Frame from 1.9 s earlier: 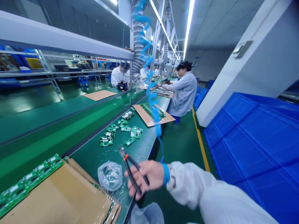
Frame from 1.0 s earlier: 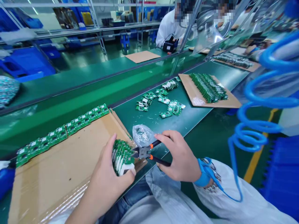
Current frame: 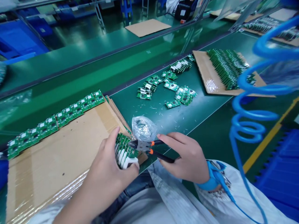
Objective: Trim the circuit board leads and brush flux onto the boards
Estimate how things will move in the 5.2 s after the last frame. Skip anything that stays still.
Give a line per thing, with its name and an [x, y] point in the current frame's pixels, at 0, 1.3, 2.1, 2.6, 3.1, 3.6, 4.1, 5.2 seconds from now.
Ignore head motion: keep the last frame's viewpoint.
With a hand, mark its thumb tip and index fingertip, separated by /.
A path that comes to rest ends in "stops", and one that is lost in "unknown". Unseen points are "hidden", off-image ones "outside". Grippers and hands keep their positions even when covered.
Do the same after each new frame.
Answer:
orange and black wire cutters: [153, 148] [169, 156] [162, 153] [165, 147] [165, 156] [161, 157] [167, 151] [156, 150]
stack of green circuit boards: [126, 152] [134, 165] [135, 161] [133, 161] [133, 171] [133, 171] [134, 168] [137, 171]
left hand: [134, 157]/[118, 128] [137, 180]/[126, 133] [143, 169]/[123, 133] [143, 168]/[121, 135] [139, 186]/[120, 140] [138, 185]/[119, 141] [140, 182]/[119, 139] [144, 184]/[120, 141]
right hand: [161, 151]/[156, 138] [174, 155]/[174, 136] [172, 152]/[169, 141] [172, 151]/[169, 134] [172, 153]/[171, 138] [170, 152]/[167, 141] [171, 151]/[168, 134] [167, 148]/[162, 139]

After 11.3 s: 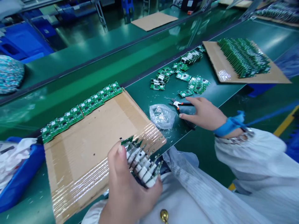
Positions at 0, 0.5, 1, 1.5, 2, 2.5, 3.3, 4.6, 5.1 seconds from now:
stack of green circuit boards: [142, 163] [95, 183] [67, 199] [53, 198] [28, 216] [39, 206] [35, 203] [37, 202] [44, 197]
small green circuit board: hidden hidden outside outside [55, 156] [58, 154] [51, 155] stops
small green circuit board: hidden hidden hidden hidden hidden hidden hidden [70, 144] [60, 147]
left hand: [151, 169]/[119, 144] [118, 177]/[65, 170] [92, 197]/[70, 162] [45, 204]/[52, 171] [16, 217]/[22, 196] [34, 208]/[34, 187] [41, 203]/[32, 181] [28, 200]/[37, 182] [45, 195]/[35, 181]
right hand: [179, 115]/[183, 100] [91, 213]/[109, 189] outside/[69, 221] outside/[39, 218] [61, 154]/[60, 149] [70, 157]/[61, 147] [27, 214]/[39, 186] [76, 144]/[71, 138] [50, 171]/[57, 163]

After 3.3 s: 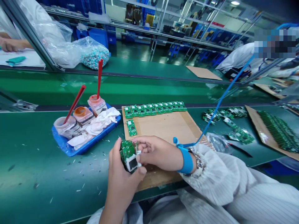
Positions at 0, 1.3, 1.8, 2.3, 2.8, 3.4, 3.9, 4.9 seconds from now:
orange and black wire cutters: [237, 148] [237, 148] [237, 148] [237, 148] [237, 148] [237, 148] [237, 148] [227, 143]
stack of green circuit boards: [129, 156] [124, 157] [130, 156] [135, 154] [129, 154] [133, 155] [162, 157] [208, 156]
small green circuit board: hidden hidden hidden hidden [152, 132] [145, 123] [146, 120] [146, 120]
left hand: [142, 158]/[120, 138] [127, 151]/[118, 141] [135, 154]/[122, 139] [144, 157]/[126, 136] [133, 146]/[116, 136] [138, 150]/[122, 137] [166, 160]/[150, 135] [225, 160]/[193, 136]
right hand: [134, 161]/[128, 145] [144, 128]/[139, 121] [139, 138]/[137, 135] [137, 156]/[138, 147] [150, 127]/[143, 118] [151, 124]/[146, 116] [169, 169]/[167, 171] [227, 159]/[233, 140]

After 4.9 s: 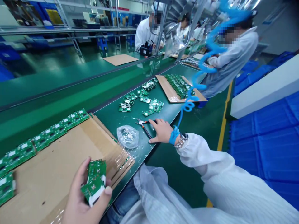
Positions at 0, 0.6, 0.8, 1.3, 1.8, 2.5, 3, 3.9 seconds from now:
orange and black wire cutters: [145, 126] [147, 141] [142, 164] [134, 158] [133, 155] [138, 150] stops
stack of green circuit boards: [95, 181] [105, 173] [108, 172] [116, 172] [120, 169] [127, 165] [129, 164] [132, 164]
left hand: [106, 177]/[87, 159] [114, 174]/[93, 156] [118, 173]/[98, 154] [123, 175]/[108, 151] [125, 173]/[117, 147] [136, 168]/[131, 144] [138, 169]/[133, 145] [140, 169]/[138, 147]
right hand: [149, 140]/[149, 119] [166, 148]/[147, 144] [161, 195]/[136, 170] [143, 156]/[132, 142] [143, 152]/[134, 142] [149, 149]/[140, 139] [148, 151]/[140, 140] [150, 153]/[142, 144]

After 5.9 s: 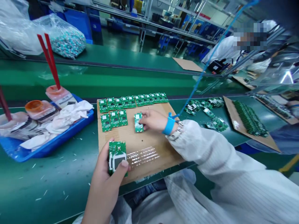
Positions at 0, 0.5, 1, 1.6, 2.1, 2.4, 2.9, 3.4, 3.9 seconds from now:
stack of green circuit boards: hidden [119, 160] [125, 154] [124, 154] [124, 153] [125, 153] [126, 154] [130, 150] [124, 149]
small green circuit board: [139, 123] [133, 117] stops
small green circuit board: hidden hidden hidden [146, 124] [137, 117] stops
right hand: [139, 123]/[138, 122] [137, 114]/[134, 107] [127, 160]/[127, 143] [145, 125]/[143, 124] [142, 113]/[138, 108] [140, 125]/[136, 112] [138, 123]/[134, 110] [129, 157]/[135, 155] [144, 140]/[142, 140]

